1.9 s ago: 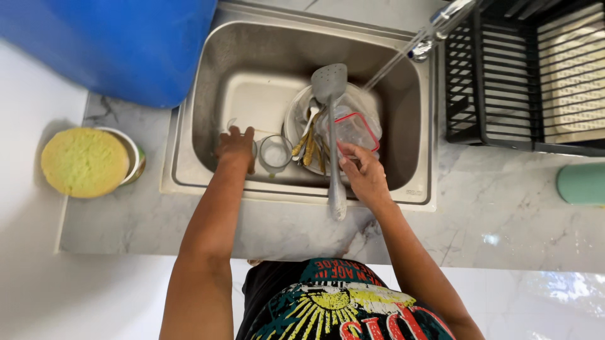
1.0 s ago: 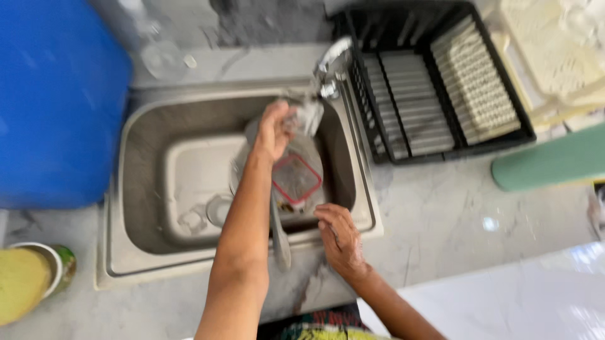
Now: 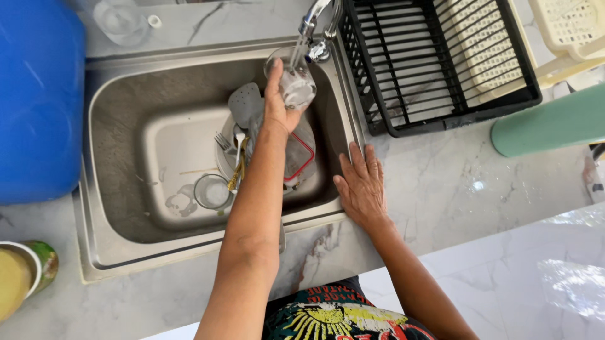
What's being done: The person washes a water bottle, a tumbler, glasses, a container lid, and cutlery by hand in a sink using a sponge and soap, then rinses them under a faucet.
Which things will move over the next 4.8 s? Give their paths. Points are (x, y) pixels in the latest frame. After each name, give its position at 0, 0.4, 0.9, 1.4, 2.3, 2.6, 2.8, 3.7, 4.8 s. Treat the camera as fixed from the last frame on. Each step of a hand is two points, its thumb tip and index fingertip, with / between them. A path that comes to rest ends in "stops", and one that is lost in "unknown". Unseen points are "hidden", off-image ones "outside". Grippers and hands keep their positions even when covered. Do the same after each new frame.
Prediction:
clear drinking glass: (292, 82) (296, 76) (283, 78) (295, 79) (286, 78) (285, 89) (282, 83) (278, 83) outside
left hand: (280, 63)/(302, 68) (318, 75)/(276, 50) (288, 55)/(266, 61) (312, 61)/(270, 59) (306, 102)/(278, 76) (306, 81)/(265, 64) (279, 53)/(266, 70) (294, 68)/(262, 64) (234, 119)/(245, 107)
right hand: (337, 183)/(342, 162) (336, 183)/(340, 172) (337, 182)/(339, 170) (336, 181)/(330, 177) (350, 172)/(345, 171) (355, 170)/(348, 170) (353, 170)/(346, 169) (333, 181)/(328, 176) outside

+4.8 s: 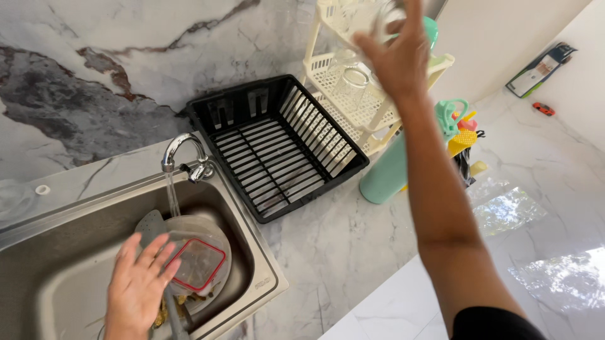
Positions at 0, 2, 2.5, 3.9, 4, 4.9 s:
clear glass mug: hidden (119, 338) outside (171, 207) (166, 217) (163, 207)
left hand: (128, 258)/(140, 243) outside outside (183, 227)/(173, 222) (169, 239)/(148, 218) (141, 336)/(119, 324)
right hand: (356, 42)/outside (316, 191)/(305, 180) (255, 246)/(247, 247) (184, 238)/(184, 231) (172, 240)/(177, 234) (187, 198)/(185, 207)

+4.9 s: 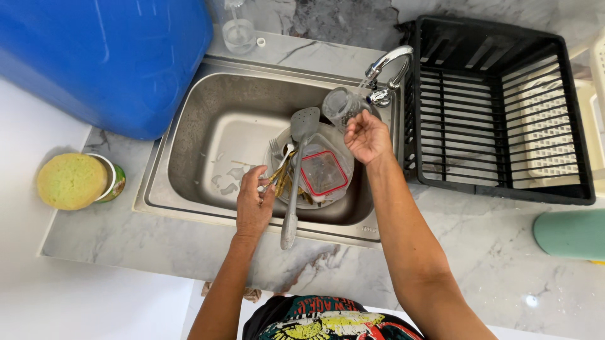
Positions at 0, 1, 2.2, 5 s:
clear glass mug: (343, 107) (355, 105) (350, 115) hidden
left hand: (273, 192)/(266, 173) (275, 188)/(271, 170) (275, 190)/(271, 173) (276, 200)/(275, 187)
right hand: (363, 111)/(356, 118) (352, 118)/(354, 118) (359, 121)/(358, 120) (433, 151)/(435, 120)

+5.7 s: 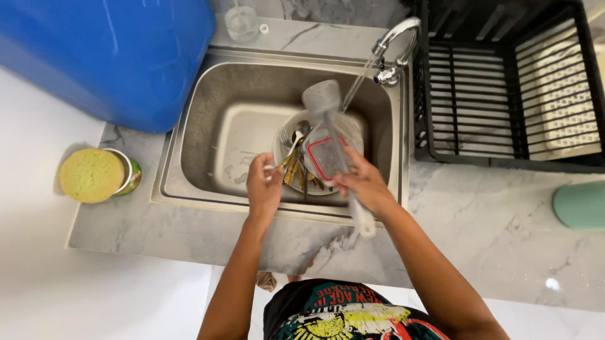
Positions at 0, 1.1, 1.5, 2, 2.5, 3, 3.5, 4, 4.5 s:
gray slotted spatula: (338, 151) (350, 109) (338, 113) (300, 123) (309, 139) (312, 71) (321, 69) (317, 62) (554, 102)
left hand: (279, 176)/(272, 162) (360, 89)/(346, 77) (332, 91)/(330, 82) (311, 108)/(312, 103) (342, 120)/(347, 114) (310, 45)/(308, 36) (319, 56)/(307, 43) (294, 54)/(288, 42) (320, 156)/(299, 146)
right hand: (336, 183)/(347, 151) (363, 166)/(365, 134) (380, 101)/(370, 97) (362, 81)/(353, 78) (382, 121)/(384, 109) (372, 104)/(363, 99) (336, 87)/(331, 80) (348, 110)/(347, 103) (577, 143)/(579, 123)

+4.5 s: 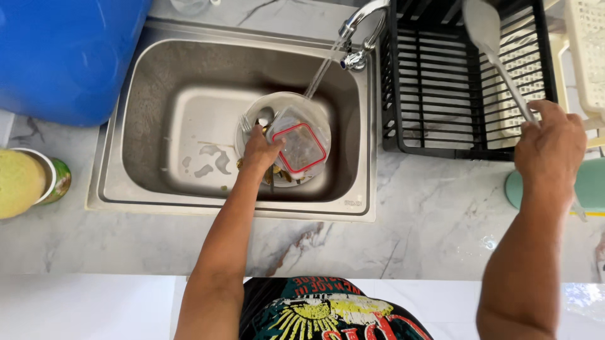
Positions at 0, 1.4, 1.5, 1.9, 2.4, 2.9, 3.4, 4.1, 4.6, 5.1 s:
gray slotted spatula: (512, 90) (529, 101) stops
clear container lid with red seal: (299, 147) (288, 122) (290, 116) (317, 95) (312, 89) (308, 95) (304, 100) (310, 95) (307, 97) (299, 104)
left hand: (285, 144)/(261, 134) (260, 126)/(258, 111) (260, 124)/(258, 110) (287, 112)/(282, 99) (295, 99)/(285, 79) (291, 104)/(281, 84) (290, 113)/(282, 93) (297, 107)/(289, 87) (291, 108)/(282, 87) (295, 120)/(284, 103)
right hand: (530, 130)/(532, 110) (370, 147)/(360, 135) (349, 140)/(355, 113) (331, 110)/(338, 100) (336, 129)/(338, 92) (342, 97)/(353, 66) (360, 65)/(339, 44) (358, 68)/(342, 50) (331, 76)/(343, 59) (319, 119)/(316, 95)

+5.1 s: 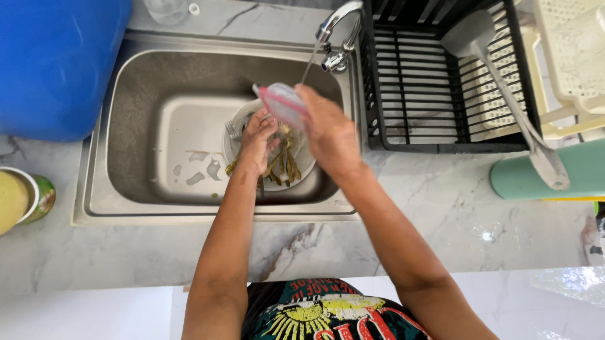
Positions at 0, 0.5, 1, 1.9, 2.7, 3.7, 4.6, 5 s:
clear container lid with red seal: (283, 106) (467, 87) (431, 111) stops
clear square plastic container: hidden (287, 131) (282, 134) (282, 137) (281, 141) (348, 92) (415, 105) (426, 109)
bunch of gold and silver cutlery: (276, 160) (270, 152) (251, 151) (248, 150) (242, 149) (242, 146) (257, 149) (276, 139)
left hand: (281, 122)/(270, 106) (273, 143)/(277, 137) (285, 164)/(287, 146) (250, 166)/(240, 141) (238, 163)/(208, 136) (237, 161)/(220, 143) (256, 160)/(238, 141) (278, 144)/(258, 125)
right hand: (303, 119)/(299, 95) (499, 98)/(542, 60) (486, 116)/(497, 109) (420, 91)/(414, 89) (276, 168)/(279, 161) (403, 121)/(401, 118) (406, 111)/(397, 102) (286, 123)/(275, 138)

